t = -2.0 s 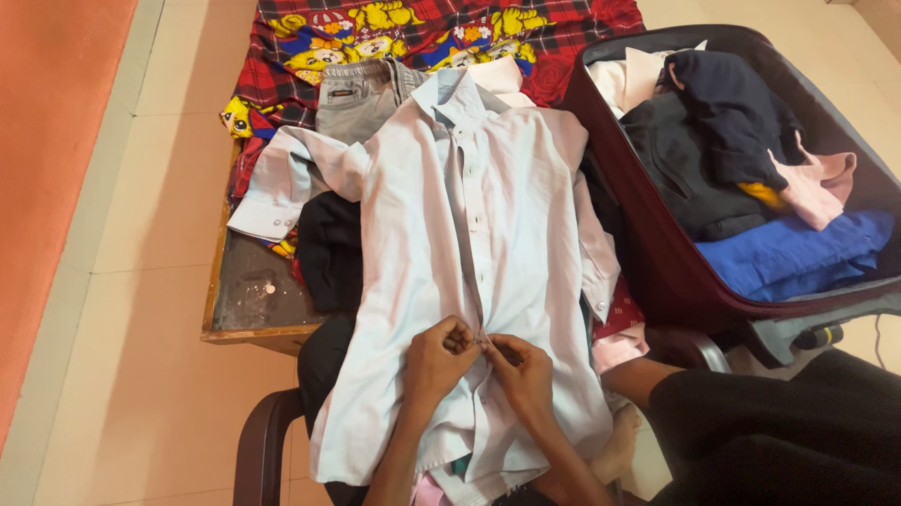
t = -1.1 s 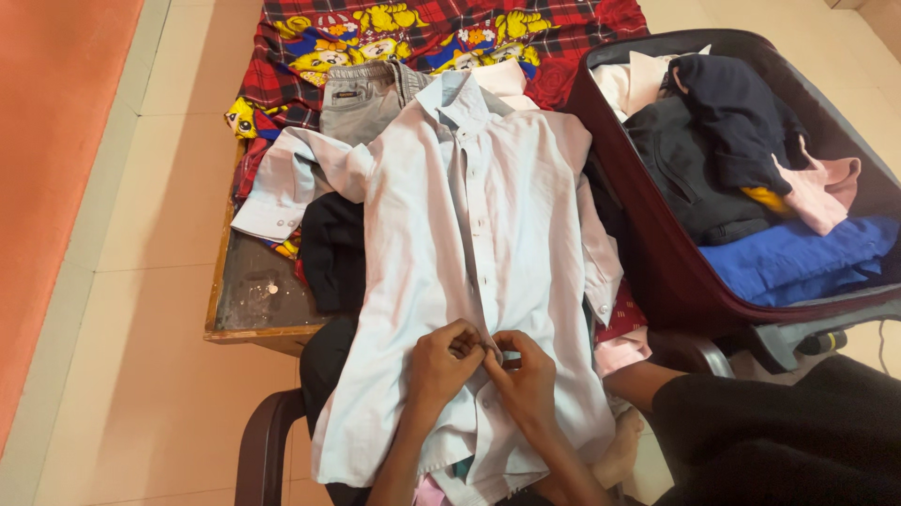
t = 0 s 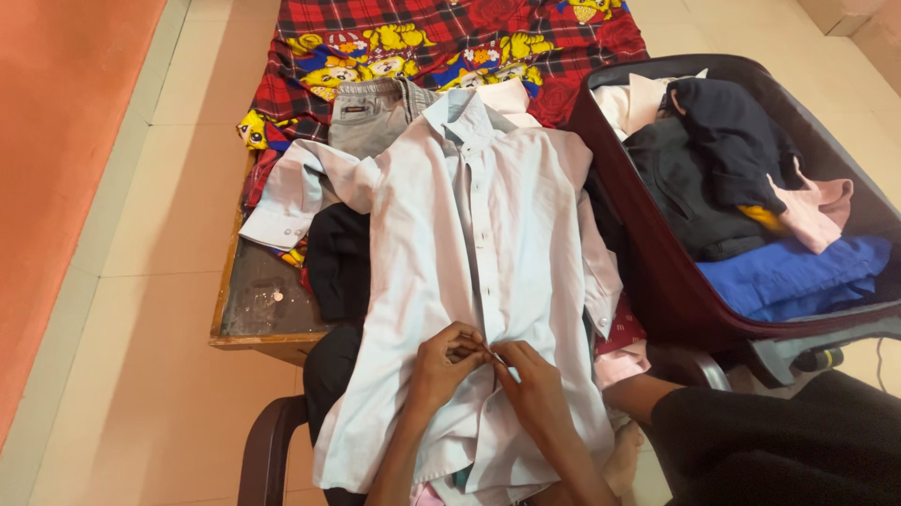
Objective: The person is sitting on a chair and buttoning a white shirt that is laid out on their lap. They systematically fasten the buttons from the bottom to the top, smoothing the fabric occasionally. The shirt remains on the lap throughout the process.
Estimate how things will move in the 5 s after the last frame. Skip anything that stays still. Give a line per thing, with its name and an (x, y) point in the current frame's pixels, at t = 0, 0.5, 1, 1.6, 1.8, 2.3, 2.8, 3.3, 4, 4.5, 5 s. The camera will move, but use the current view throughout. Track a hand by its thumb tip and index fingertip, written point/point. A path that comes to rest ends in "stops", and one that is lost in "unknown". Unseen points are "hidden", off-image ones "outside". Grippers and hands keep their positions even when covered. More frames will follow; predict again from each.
white button-up shirt: (479, 297) (481, 298) (477, 296) (478, 299) (481, 298) (480, 294) (478, 294) (476, 295) (478, 296) (480, 325) (485, 324)
left hand: (483, 355)/(480, 342) (488, 359)/(496, 339) (488, 353)/(487, 344) (487, 353)/(489, 344) (487, 357)/(492, 342) (483, 360)/(498, 341) (473, 360)/(486, 336) (479, 361)/(487, 342) (405, 349)/(386, 306) (377, 389)/(375, 342) (459, 297)/(447, 288)
right hand: (497, 363)/(497, 351) (507, 373)/(496, 350) (508, 355)/(505, 347) (502, 360)/(503, 347) (500, 362)/(502, 350) (503, 361)/(504, 341) (490, 361)/(494, 340) (489, 359)/(495, 354) (557, 334)/(557, 305) (588, 370)/(580, 361) (472, 368)/(482, 368)

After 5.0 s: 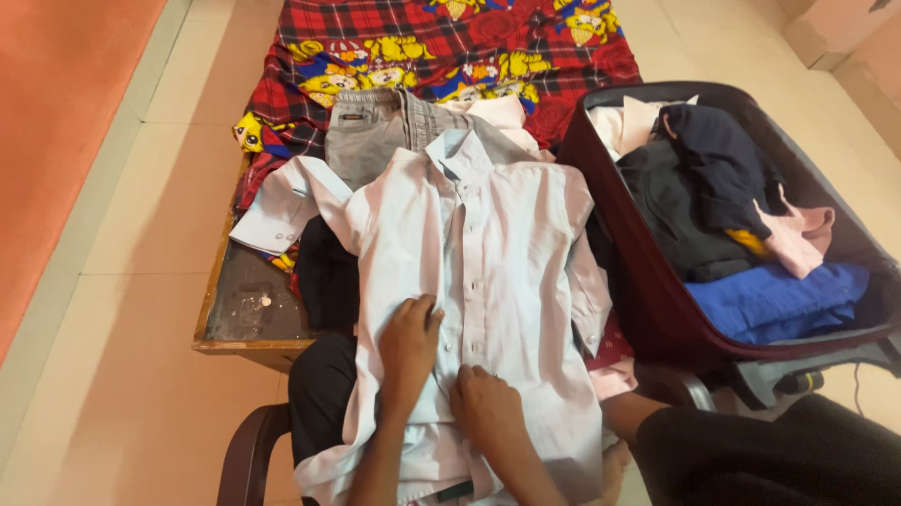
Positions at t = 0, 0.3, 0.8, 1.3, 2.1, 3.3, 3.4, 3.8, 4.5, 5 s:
left hand: (446, 312)/(434, 302) (436, 315)/(425, 297) (449, 353)/(446, 348) (454, 349)/(454, 341) (465, 349)/(466, 341) (461, 352)/(456, 345) (461, 354)/(456, 347) (461, 352)/(469, 325) (476, 352)/(481, 339) (479, 349)/(484, 338)
right hand: (456, 384)/(466, 385) (460, 362)/(468, 361) (481, 352)/(484, 345) (474, 347)/(482, 347) (473, 352)/(481, 349) (472, 361)/(471, 346) (475, 363)/(471, 349) (485, 358)/(477, 347) (496, 350)/(493, 343) (499, 353)/(502, 346)

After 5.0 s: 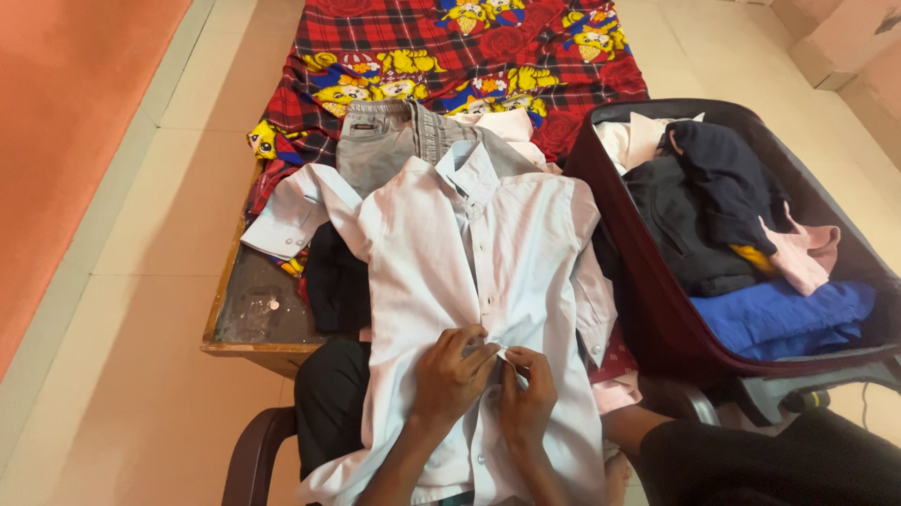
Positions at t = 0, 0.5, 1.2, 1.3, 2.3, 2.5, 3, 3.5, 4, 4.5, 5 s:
white button-up shirt: (487, 347) (483, 350) (485, 348) (486, 349) (477, 349) (475, 351) (466, 372) (473, 368) stops
left hand: (489, 356)/(495, 345) (484, 355)/(489, 344) (484, 355)/(485, 339) (483, 356)/(482, 341) (404, 398)/(387, 343) (386, 405)/(392, 346) (402, 360)/(391, 322) (463, 249)/(446, 246) (485, 218)/(471, 164) (536, 211)/(503, 116) (522, 347)/(483, 296)
right hand: (509, 360)/(512, 353) (505, 371)/(503, 352) (500, 363)/(498, 350) (500, 362)/(499, 348) (390, 448)/(387, 426) (402, 442)/(399, 420) (454, 415)/(457, 397) (457, 410)/(471, 394) (450, 418)/(466, 406) stops

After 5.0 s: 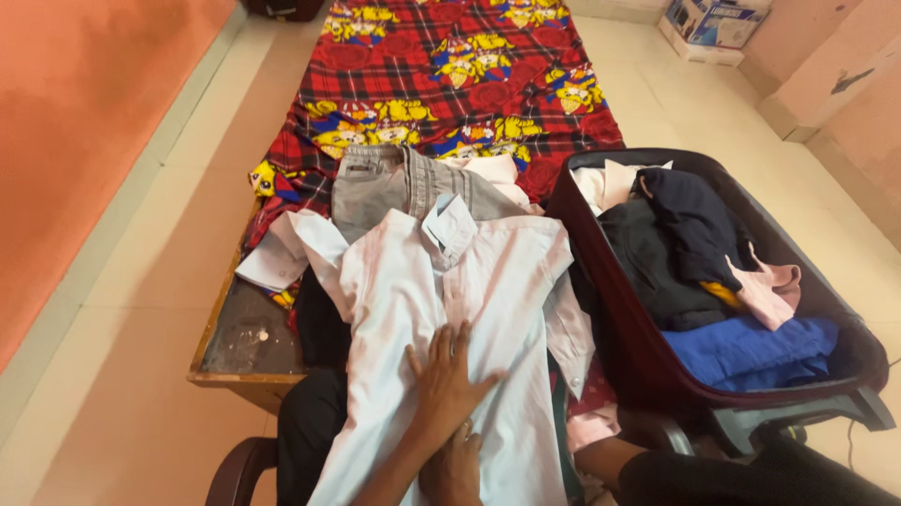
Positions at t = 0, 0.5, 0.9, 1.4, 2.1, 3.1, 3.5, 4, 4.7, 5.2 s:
white button-up shirt: (450, 391) (449, 388) (449, 392) (447, 396) (441, 409) (447, 411) (449, 410) (449, 411) stops
left hand: (499, 372)/(462, 322) (429, 253)/(432, 248) (442, 244)/(430, 228) (349, 336)/(343, 314) (426, 374)/(416, 367) (448, 366)/(447, 346) (451, 371)/(455, 354) (452, 373)/(459, 355) (451, 369)/(460, 355) (454, 369)/(457, 362)
right hand: (430, 443)/(446, 429) (430, 445)/(446, 429) (430, 439)/(441, 432) (550, 390)/(542, 350) (433, 393)/(451, 380) (474, 365)/(472, 364) (475, 364)/(467, 368) (469, 368)/(469, 363) (477, 374)/(465, 363) (469, 378)/(472, 358)

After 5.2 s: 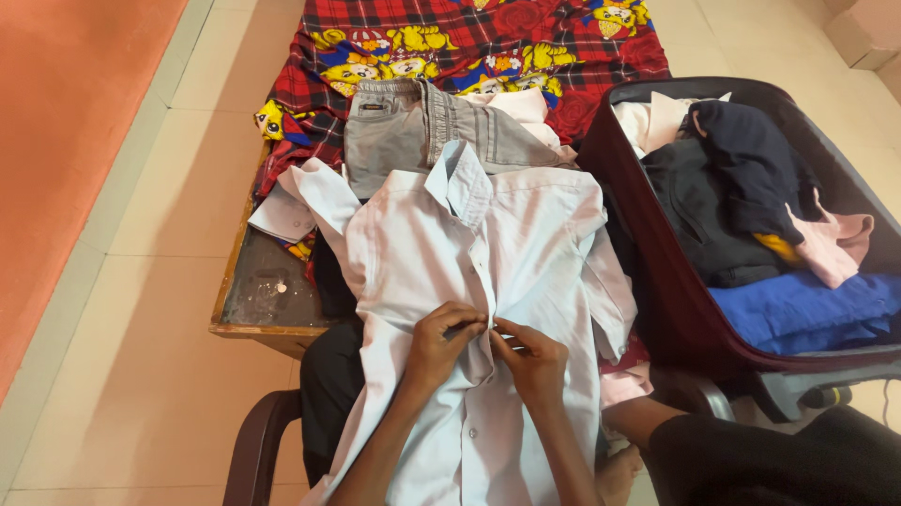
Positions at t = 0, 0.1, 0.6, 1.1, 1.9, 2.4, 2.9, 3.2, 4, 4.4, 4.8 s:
white button-up shirt: (476, 375) (477, 374) (473, 372) (472, 378) (484, 394) (469, 385) (471, 396) (475, 393) stops
left hand: (480, 327)/(483, 319) (480, 327)/(482, 319) (479, 320)/(483, 323) (477, 319)/(481, 319) (419, 393)/(395, 341) (447, 283)/(437, 268) (456, 249)/(447, 224) (470, 298)/(465, 283) (482, 338)/(477, 329) (479, 336)/(470, 331) (475, 332)/(475, 325)
right hand: (495, 335)/(499, 315) (495, 335)/(499, 316) (484, 334)/(496, 328) (493, 327)/(488, 323) (595, 372)/(591, 348) (494, 357)/(499, 344) (486, 348)/(488, 341) (501, 330)/(504, 318) (490, 329)/(495, 319) stops

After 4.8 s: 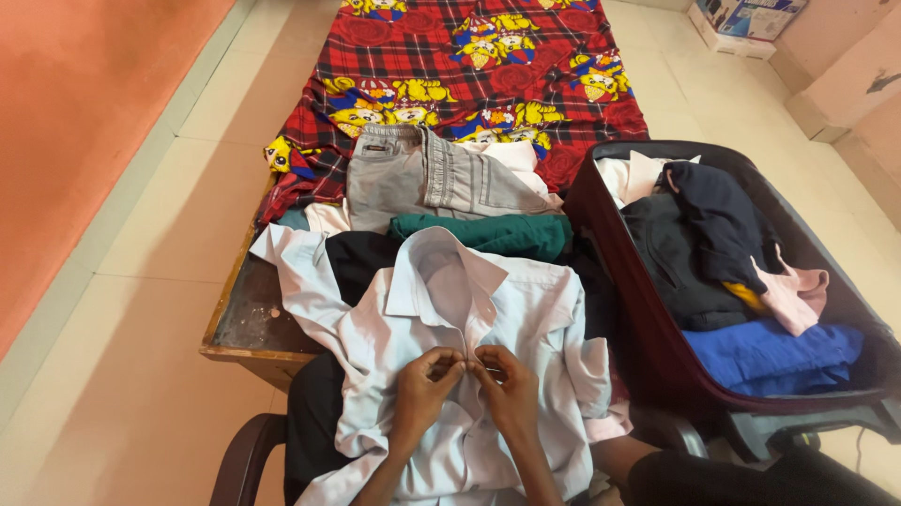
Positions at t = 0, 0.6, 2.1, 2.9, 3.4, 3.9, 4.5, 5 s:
white button-up shirt: (465, 423) (461, 422) (464, 426) (466, 439) (464, 443) (462, 429) stops
left hand: (462, 365)/(462, 358) (458, 364)/(459, 358) (460, 362)/(450, 347) (475, 413)/(464, 395) (443, 353)/(439, 341) (458, 351)/(464, 344) (449, 354)/(445, 352) (456, 362)/(457, 366)
right hand: (475, 364)/(477, 354) (476, 360)/(469, 358) (476, 363)/(472, 358) (482, 359)/(501, 357) (488, 349)/(485, 354) (469, 360)/(476, 366) (467, 361)/(474, 360) (471, 362)/(471, 356)

